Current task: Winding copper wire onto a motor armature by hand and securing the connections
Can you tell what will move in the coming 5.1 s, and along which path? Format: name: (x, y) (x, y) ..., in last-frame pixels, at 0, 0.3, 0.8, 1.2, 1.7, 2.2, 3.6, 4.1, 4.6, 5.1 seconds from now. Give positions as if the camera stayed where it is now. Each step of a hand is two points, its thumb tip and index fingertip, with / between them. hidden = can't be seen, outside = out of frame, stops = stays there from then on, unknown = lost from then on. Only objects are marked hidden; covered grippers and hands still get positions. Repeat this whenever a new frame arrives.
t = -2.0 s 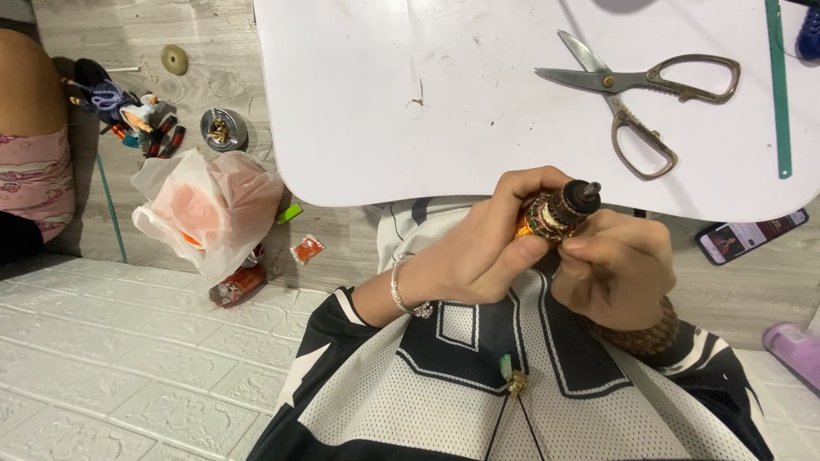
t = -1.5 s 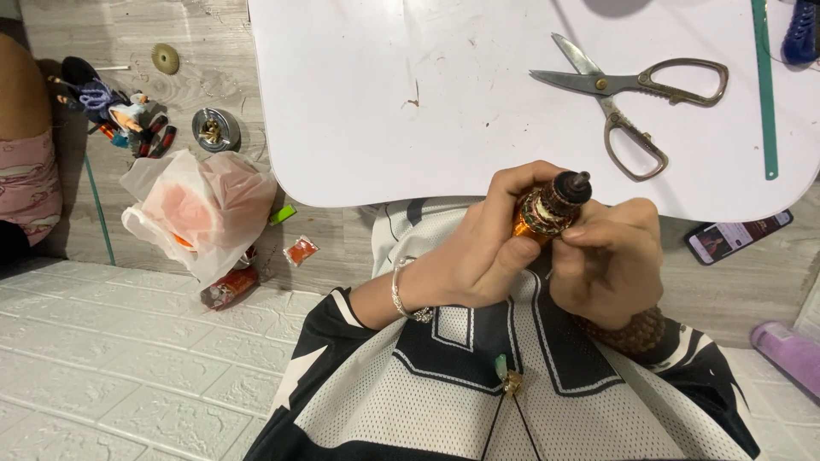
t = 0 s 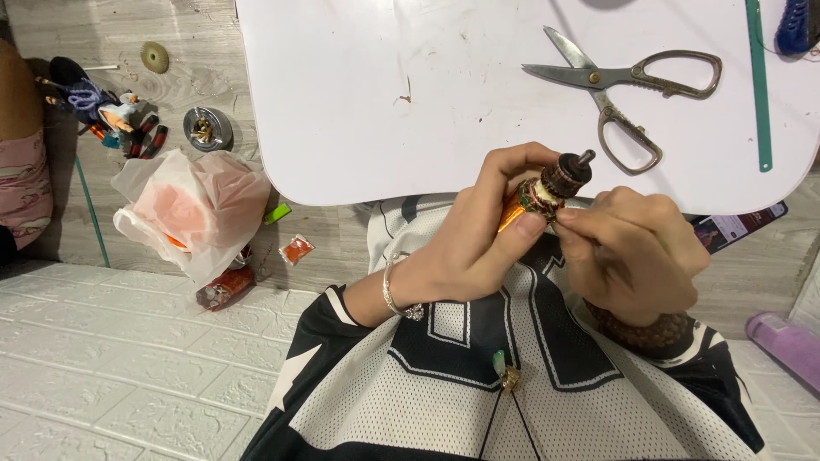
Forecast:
left hand: (537, 216)/(551, 156) (539, 211)/(552, 159) (539, 207)/(551, 156) (536, 205)/(545, 154) (535, 201)/(545, 155) (533, 204)/(542, 156) (533, 224)/(540, 158) (536, 235)/(535, 165) (526, 233)/(537, 167) (532, 231)/(547, 179)
right hand: (566, 212)/(569, 208) (563, 213)/(566, 214) (567, 221)/(569, 218) (565, 213)/(555, 215) (554, 208)/(559, 207) (550, 210)/(555, 210) (552, 230)/(552, 224) (555, 241)/(553, 230) (554, 243)/(548, 230) (552, 241)/(560, 231)

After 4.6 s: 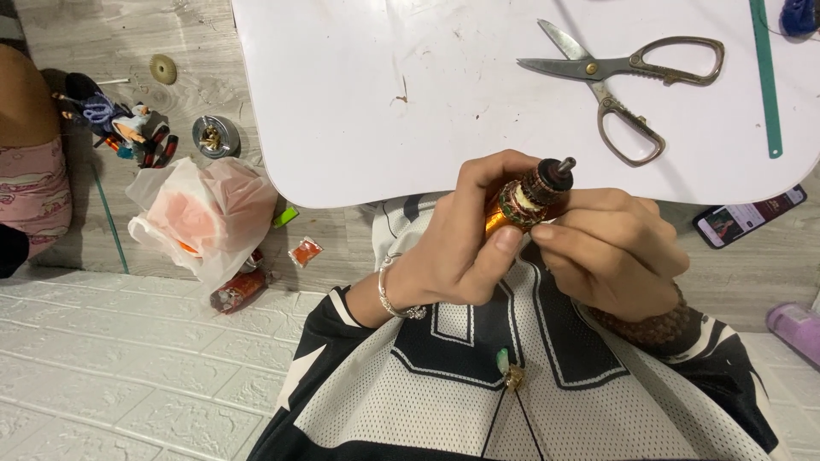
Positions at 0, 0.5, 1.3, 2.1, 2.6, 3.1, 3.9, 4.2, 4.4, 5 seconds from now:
left hand: (515, 230)/(527, 163) (521, 228)/(538, 174) (525, 227)/(542, 180) (513, 224)/(534, 176) (517, 219)/(538, 171) (525, 215)/(539, 173) (521, 224)/(538, 166) (528, 221)/(538, 175) (529, 225)/(541, 181) (527, 219)/(543, 187)
right hand: (546, 238)/(540, 226) (544, 237)/(553, 226) (545, 219)/(560, 219) (541, 216)/(562, 208) (545, 205)/(565, 207) (545, 216)/(557, 208) (553, 212)/(557, 204) (552, 211)/(556, 208) (565, 215)/(574, 213) (549, 207)/(554, 217)

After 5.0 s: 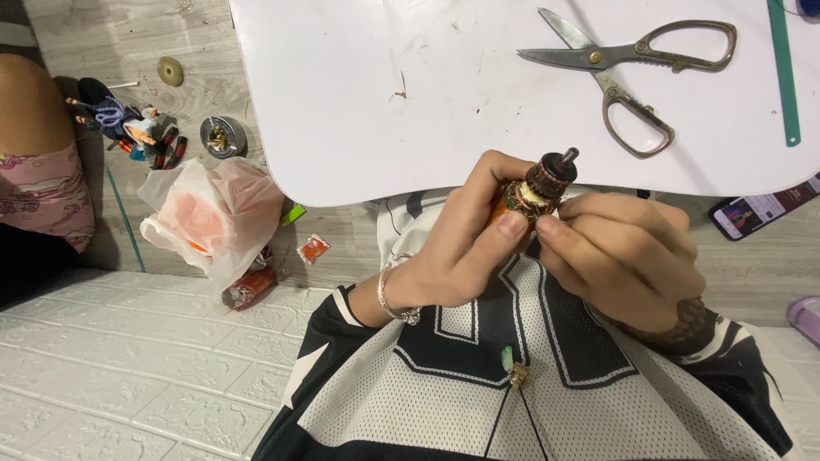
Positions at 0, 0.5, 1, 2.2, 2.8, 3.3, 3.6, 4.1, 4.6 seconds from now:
copper-wound motor armature: (528, 199) (528, 197) (529, 199) (524, 211) (526, 217) (531, 204) (544, 200) (548, 183) (552, 177)
left hand: (520, 218)/(539, 183) (518, 213)/(537, 180) (522, 216)/(537, 180) (517, 238)/(532, 190) (526, 243)/(533, 196) (513, 228)/(537, 168) (527, 225)/(548, 150) (528, 200)/(557, 147) (528, 200)/(539, 105)
right hand: (545, 204)/(550, 215) (535, 216)/(544, 216) (542, 224)/(550, 218) (538, 240)/(546, 230) (529, 237)/(546, 237) (525, 240)/(561, 224) (519, 230)/(576, 210) (527, 232)/(586, 193) (550, 201)/(584, 164)

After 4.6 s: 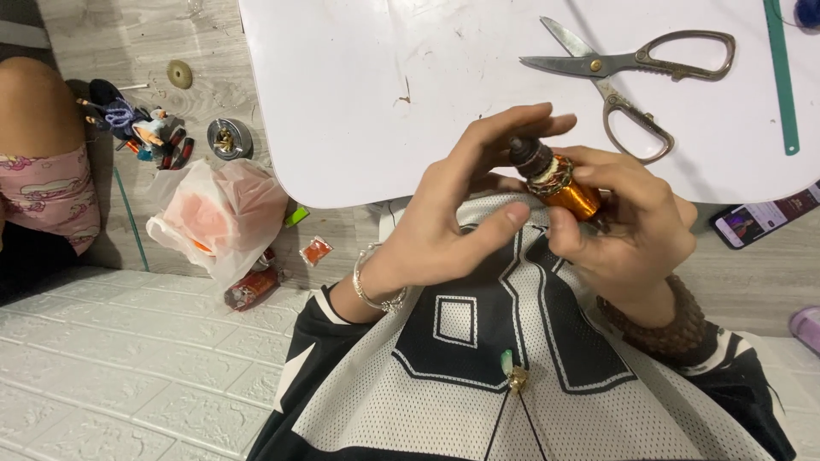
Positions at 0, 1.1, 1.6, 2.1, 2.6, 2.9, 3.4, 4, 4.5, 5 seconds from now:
copper-wound motor armature: (553, 179) (531, 206) (530, 207) (536, 206) (542, 200) (549, 198) (546, 203) stops
left hand: (529, 202)/(540, 109) (515, 215)/(524, 181) (518, 220)/(527, 183) (524, 220)/(529, 176) (531, 213)/(526, 145) (541, 218)/(517, 208) (540, 234)/(522, 220) (533, 241)/(522, 224) (534, 227)/(517, 228) (526, 230)/(518, 227)
right hand: (551, 203)/(585, 167) (532, 234)/(556, 191) (533, 236)/(554, 193) (539, 244)/(560, 204) (534, 235)/(565, 207) (543, 221)/(575, 203) (539, 239)/(571, 213) (534, 237)/(572, 225) (535, 234)/(566, 231) (533, 228)/(564, 227)

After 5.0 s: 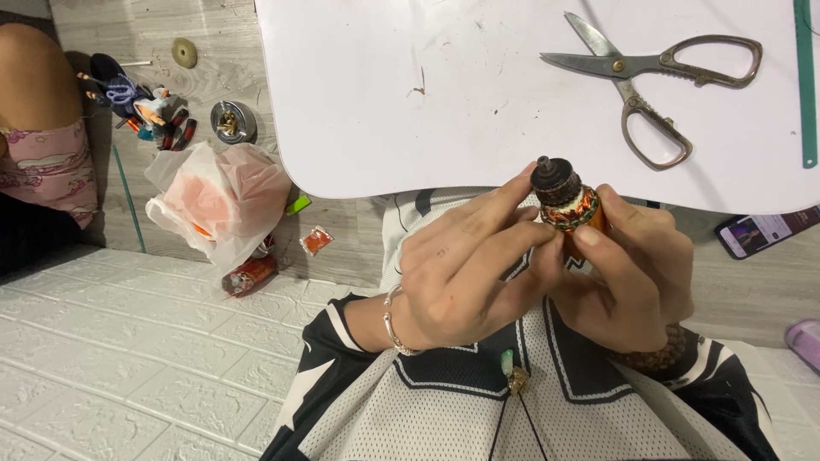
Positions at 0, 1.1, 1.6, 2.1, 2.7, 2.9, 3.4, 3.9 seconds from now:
copper-wound motor armature: (570, 211) (560, 203) (552, 206) (547, 211) (536, 219) (552, 210) stops
left hand: (553, 232)/(543, 229) (557, 229)/(540, 204) (538, 235)/(539, 206) (523, 226)/(547, 164) (531, 238)/(550, 185) (539, 232)/(507, 138) (531, 236)/(531, 221) (531, 224)/(516, 220)
right hand: (555, 231)/(588, 231) (543, 233)/(570, 220) (534, 243)/(561, 221) (541, 240)/(577, 214) (527, 249)/(565, 227) (547, 229)/(580, 214) (548, 229)/(579, 213) (544, 235)/(569, 219)

